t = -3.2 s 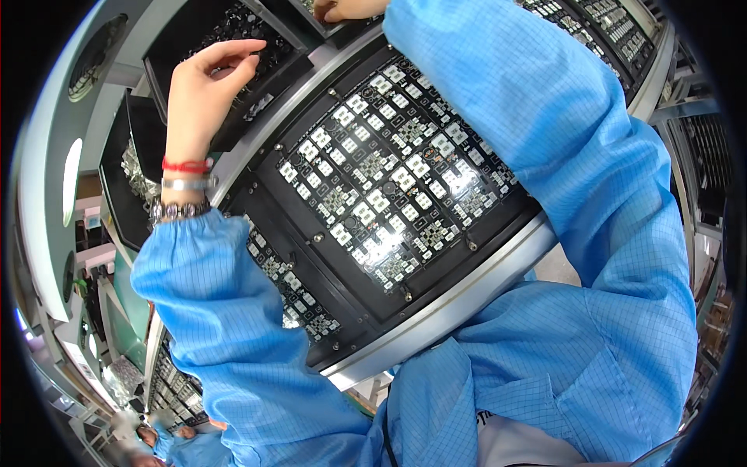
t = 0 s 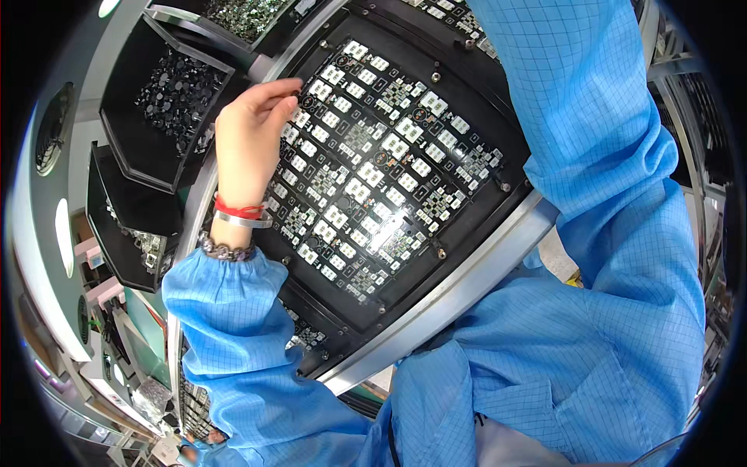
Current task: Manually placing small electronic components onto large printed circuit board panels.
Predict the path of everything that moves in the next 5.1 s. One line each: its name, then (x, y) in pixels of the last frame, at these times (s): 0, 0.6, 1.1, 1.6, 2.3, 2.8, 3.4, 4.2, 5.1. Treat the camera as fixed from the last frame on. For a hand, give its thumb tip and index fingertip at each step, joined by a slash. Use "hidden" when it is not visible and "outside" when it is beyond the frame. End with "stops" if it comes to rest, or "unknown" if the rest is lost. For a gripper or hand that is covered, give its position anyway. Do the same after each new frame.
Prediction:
small black disc component: (299, 92) (311, 102) hidden hidden hidden hidden hidden hidden hidden
small black disc component: hidden hidden hidden hidden hidden (364, 148) (385, 152) hidden hidden
small metallic component: hidden hidden hidden (377, 176) (356, 184) hidden hidden hidden hidden
left hand: (292, 102)/(294, 81) (300, 107)/(304, 94) (189, 73)/(188, 50) (195, 108)/(194, 97) (162, 106)/(160, 97) (360, 163)/(365, 136) (377, 162)/(378, 150) (362, 174)/(378, 155) (194, 92)/(196, 74)

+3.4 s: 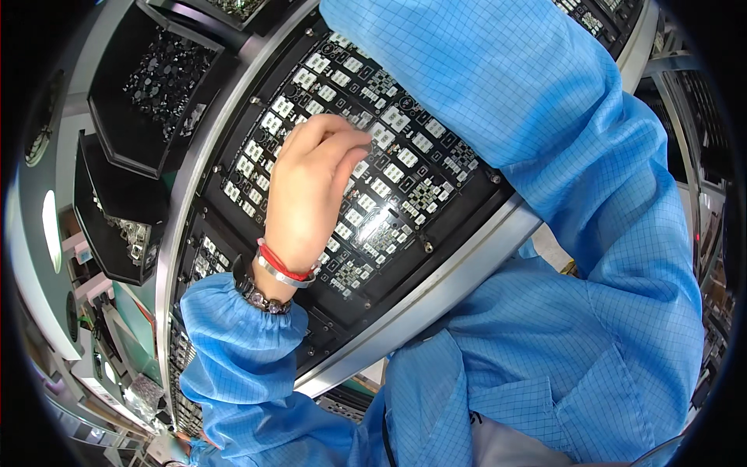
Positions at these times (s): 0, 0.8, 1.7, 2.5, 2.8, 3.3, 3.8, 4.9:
small black disc component: hidden hidden hidden hidden hidden (179, 61) (297, 39) (326, 56)
small metallic component: hidden hidden (315, 49) (331, 49) (325, 50) (325, 53) hidden hidden
left hand: (360, 155)/(362, 142) (345, 167)/(362, 147) (179, 83)/(182, 66) (195, 62)/(191, 54) (195, 82)/(195, 62) (177, 65)/(172, 59) (296, 47)/(286, 25) (309, 60)/(326, 49)
right hand: outside outside (331, 34)/(316, 39) (345, 44)/(327, 44) (337, 46)/(322, 45) (338, 50)/(325, 47) outside outside

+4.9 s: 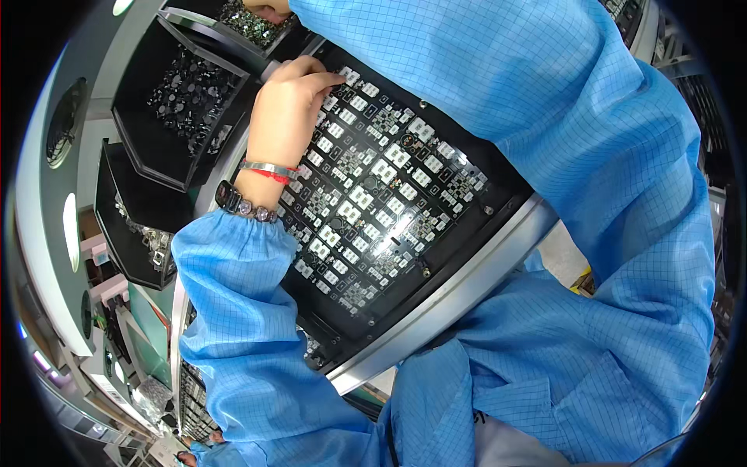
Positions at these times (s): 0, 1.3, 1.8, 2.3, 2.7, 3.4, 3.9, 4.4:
small black disc component: hidden hidden (221, 99) (277, 78) (405, 146) hidden hidden hidden
small metallic component: hidden (378, 113) (403, 145) (408, 146) hidden hidden hidden hidden
left hand: (324, 89)/(339, 78) (188, 88)/(186, 72) (212, 102)/(215, 88) (261, 95)/(268, 67) (395, 152)/(402, 141) (394, 156)/(399, 141) (118, 214)/(114, 211) (167, 191)/(151, 186)
right hand: (289, 9)/(267, 3) (389, 96)/(380, 95) (419, 135)/(403, 136) (405, 100)/(387, 85) (411, 91)/(396, 75) (412, 86)/(395, 70) (425, 52)/(403, 38) (431, 45)/(410, 37)

